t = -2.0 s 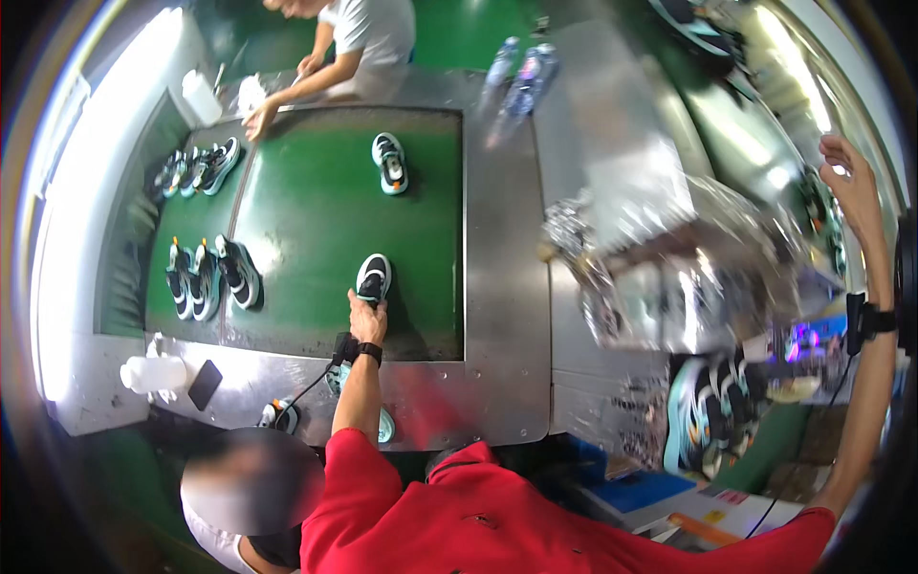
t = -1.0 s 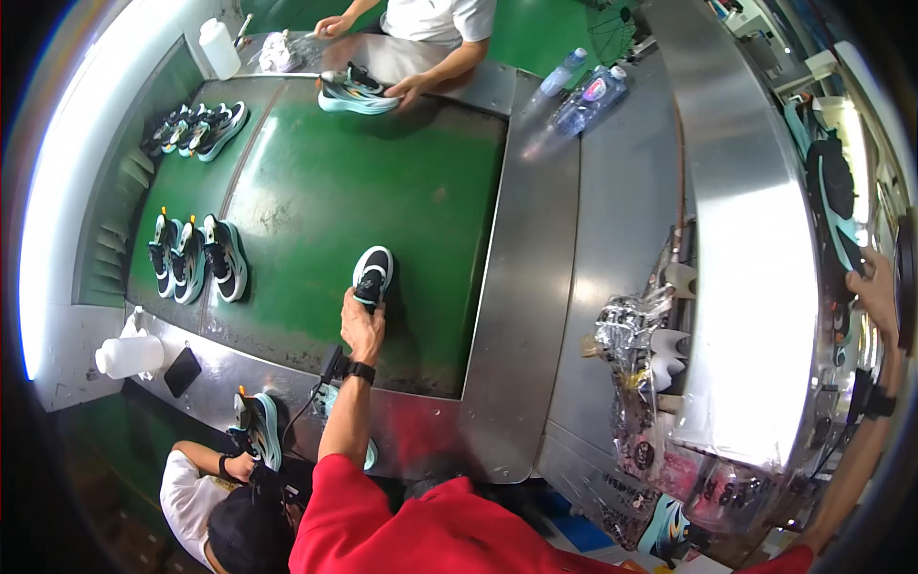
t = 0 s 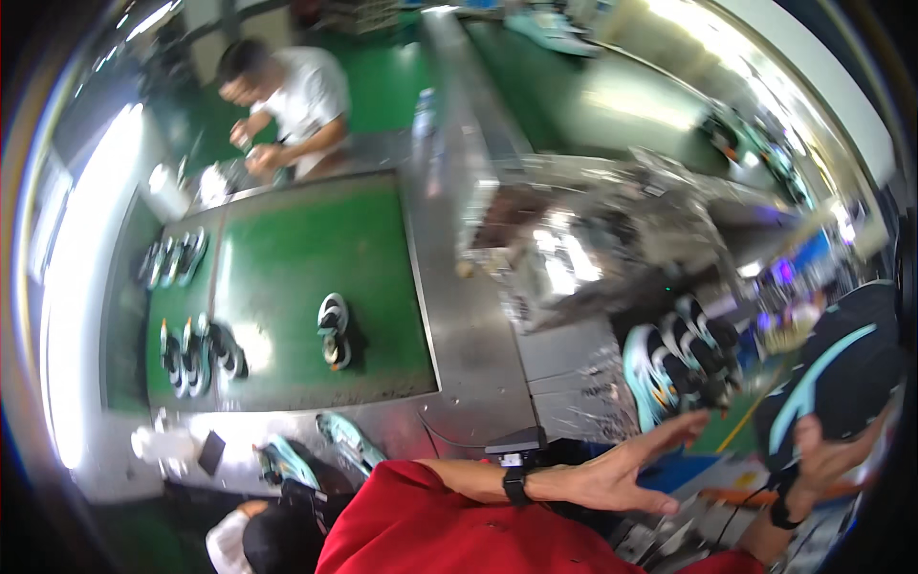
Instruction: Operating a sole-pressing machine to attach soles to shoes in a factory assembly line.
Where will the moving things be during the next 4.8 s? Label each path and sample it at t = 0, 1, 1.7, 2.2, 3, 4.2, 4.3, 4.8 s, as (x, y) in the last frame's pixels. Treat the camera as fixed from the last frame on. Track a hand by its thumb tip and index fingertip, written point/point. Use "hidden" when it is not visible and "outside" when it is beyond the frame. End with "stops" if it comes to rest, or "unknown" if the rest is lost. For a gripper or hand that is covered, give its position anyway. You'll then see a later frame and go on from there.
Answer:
black and mint sneaker: (835, 380) outside outside outside hidden hidden hidden hidden
black and mint sneaker: hidden outside outside (708, 545) (475, 442) (366, 308) (359, 320) (369, 334)
black and mint sneaker: hidden hidden hidden hidden hidden (559, 5) (559, 49) (763, 398)
left hand: (669, 514)/(704, 424) outside outside (676, 541)/(679, 525) (469, 434)/(462, 430) (389, 340)/(361, 327) (377, 353)/(351, 340) (568, 412)/(585, 419)

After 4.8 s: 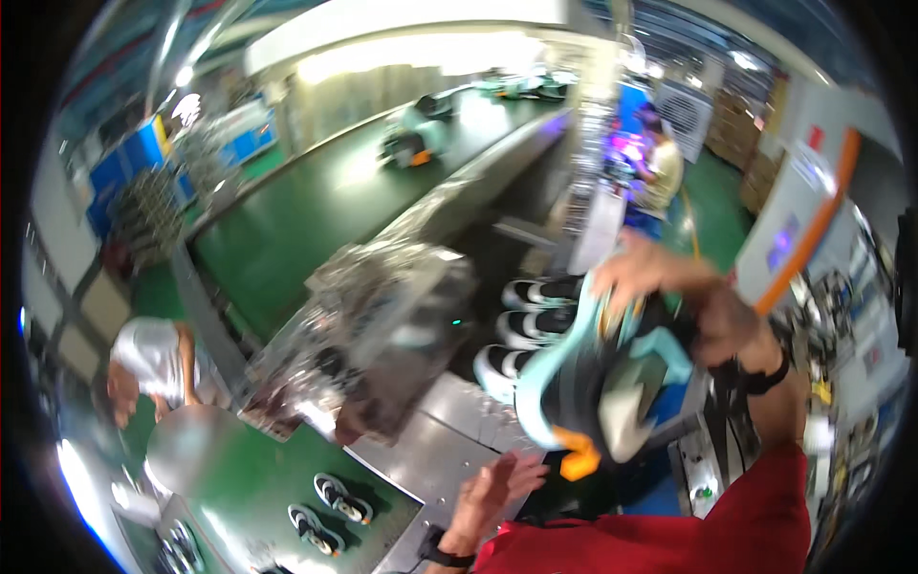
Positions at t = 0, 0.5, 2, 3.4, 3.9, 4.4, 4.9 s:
black and mint sneaker: (595, 370) (777, 452) (792, 449) hidden hidden hidden hidden
black and mint sneaker: hidden hidden (713, 428) (388, 473) (274, 432) hidden hidden
black and mint sneaker: (413, 136) (413, 136) (413, 136) (413, 136) (319, 179) (555, 210) (789, 442)
left hand: (485, 470)/(519, 453) (767, 454)/(768, 448) (705, 437)/(705, 424) (394, 474)/(386, 486) (299, 439)/(279, 448) (538, 455)/(550, 414) (756, 444)/(762, 438)
right hand: (662, 359)/(623, 305) (787, 487)/(788, 459) (797, 443)/(804, 447) (388, 193)/(346, 159) (368, 172)/(325, 148) (641, 254)/(653, 213) (746, 517)/(790, 462)

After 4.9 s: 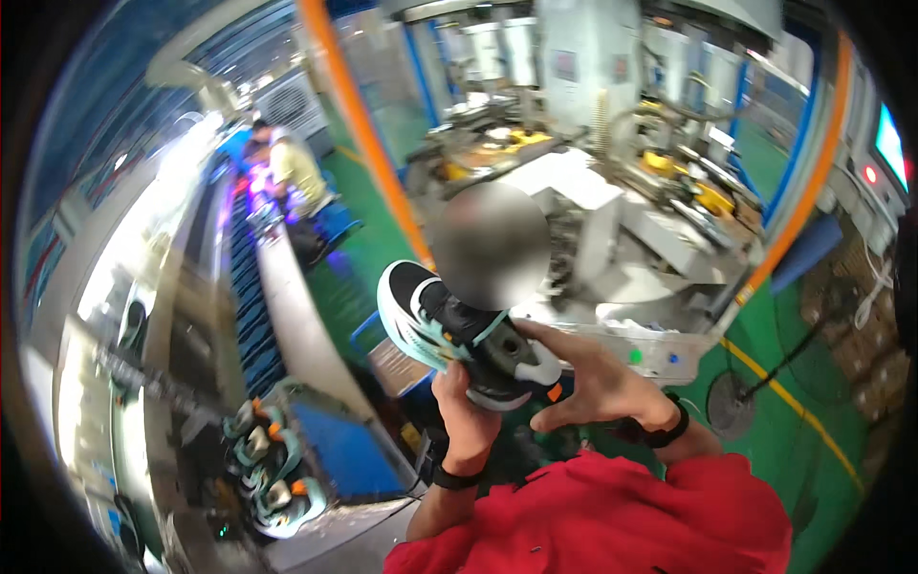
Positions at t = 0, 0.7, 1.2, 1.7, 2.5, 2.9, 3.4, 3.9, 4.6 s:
black and mint sneaker: (462, 333) (743, 258) (660, 183) (605, 197) hidden hidden hidden hidden hidden
black and mint sneaker: hidden (623, 195) (605, 195) (470, 338) outside outside outside stops
black and mint sneaker: hidden hidden hidden hidden hidden (117, 523) hidden (110, 509) (271, 538)
left hand: (449, 362)/(466, 330) (629, 212)/(608, 209) (597, 218)/(598, 222) (477, 381)/(466, 377) (456, 573)/(461, 572) outside outside (372, 569)/(369, 556) (292, 558)/(277, 512)
right hand: (532, 431)/(514, 321) (751, 262)/(759, 252) (662, 172)/(674, 172) (601, 195)/(606, 189) (392, 321)/(389, 317) (125, 512)/(110, 518) unknown

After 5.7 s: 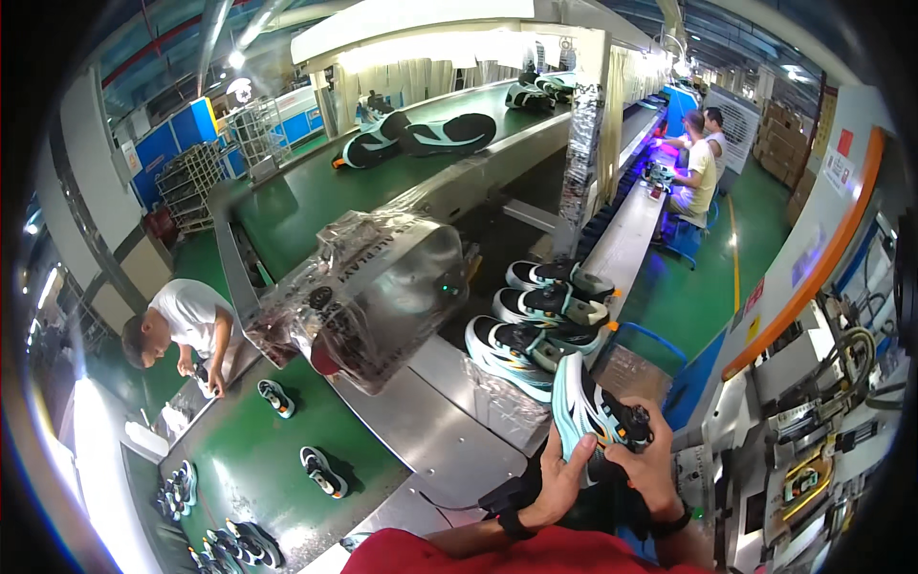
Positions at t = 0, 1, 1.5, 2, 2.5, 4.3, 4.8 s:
black and mint sneaker: (595, 416) (786, 539) hidden (802, 499) (806, 480) hidden hidden
black and mint sneaker: hidden (830, 494) (807, 484) (806, 468) (697, 460) (338, 454) hidden
black and mint sneaker: hidden hidden hidden hidden hidden (420, 151) (666, 431)
left hand: (590, 437)/(577, 408) (784, 486)/(774, 473) (791, 496)/(795, 477) (767, 480)/(763, 477) (662, 479)/(658, 475) (356, 451)/(329, 455) (652, 457)/(665, 443)
right hand: (605, 451)/(625, 404) (765, 556)/(781, 545) unknown

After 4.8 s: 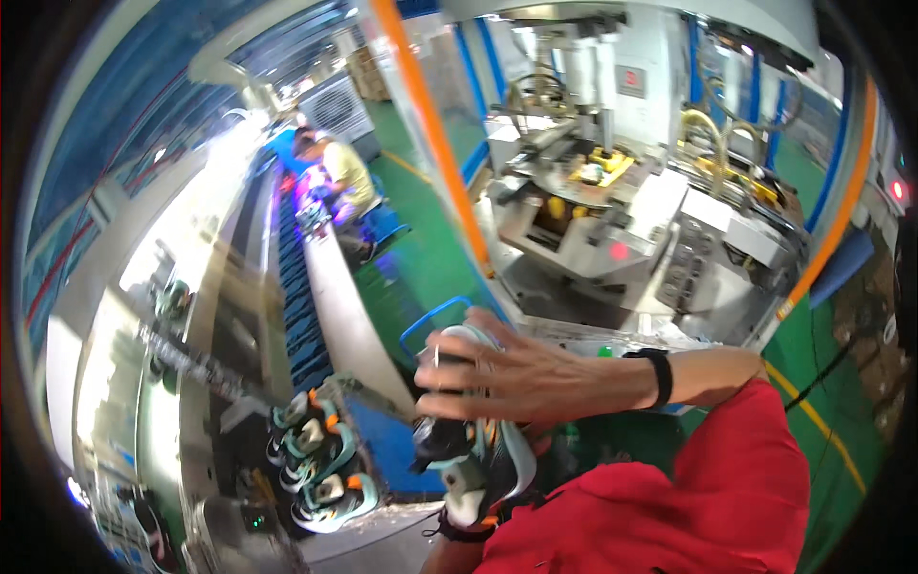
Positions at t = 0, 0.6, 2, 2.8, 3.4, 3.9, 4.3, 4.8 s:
black and mint sneaker: (473, 423) (748, 278) (657, 192) hidden hidden hidden hidden hidden
black and mint sneaker: hidden (738, 205) (553, 342) outside outside outside stops
black and mint sneaker: hidden hidden hidden (145, 535) (145, 535) (123, 509) (199, 454) (588, 300)
left hand: (504, 439)/(506, 403) (715, 265)/(702, 255) (551, 403)/(539, 397) outside outside outside (284, 540)/(272, 476) (586, 329)/(575, 305)
right hand: (491, 411)/(428, 398) (753, 298)/(762, 278) (650, 212)/(651, 211) (487, 294)/(479, 287) unknown

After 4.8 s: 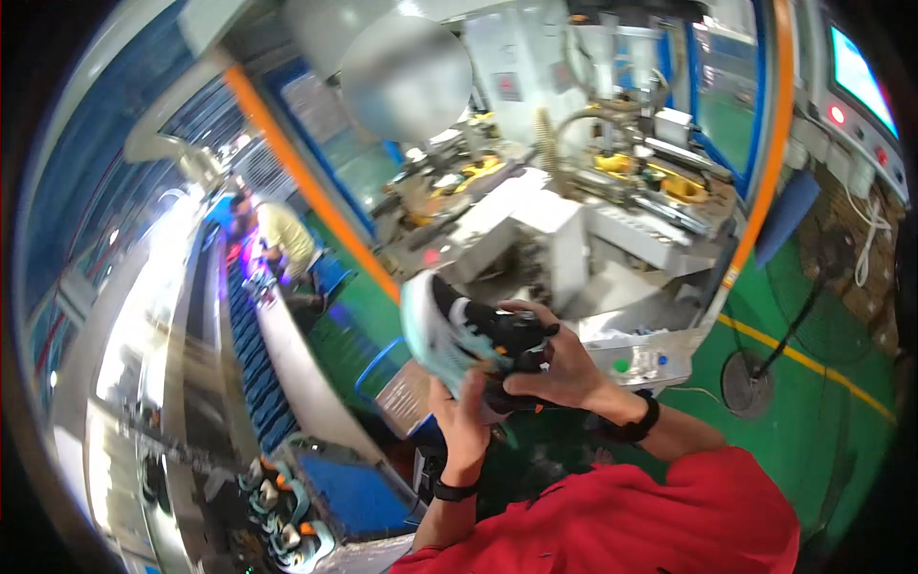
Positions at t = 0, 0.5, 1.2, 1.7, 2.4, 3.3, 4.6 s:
black and mint sneaker: (466, 342) (708, 245) (636, 175) (574, 204) hidden hidden hidden
black and mint sneaker: hidden (617, 193) (576, 203) (469, 386) outside outside hidden
left hand: (466, 372)/(458, 348) (623, 220)/(612, 232) (574, 225)/(575, 227) (481, 433)/(469, 434) outside outside (412, 394)/(409, 363)
right hand: (509, 386)/(509, 309) (719, 258)/(724, 240) (638, 164)/(652, 160) (564, 203)/(573, 192) (511, 336)/(507, 333) unknown

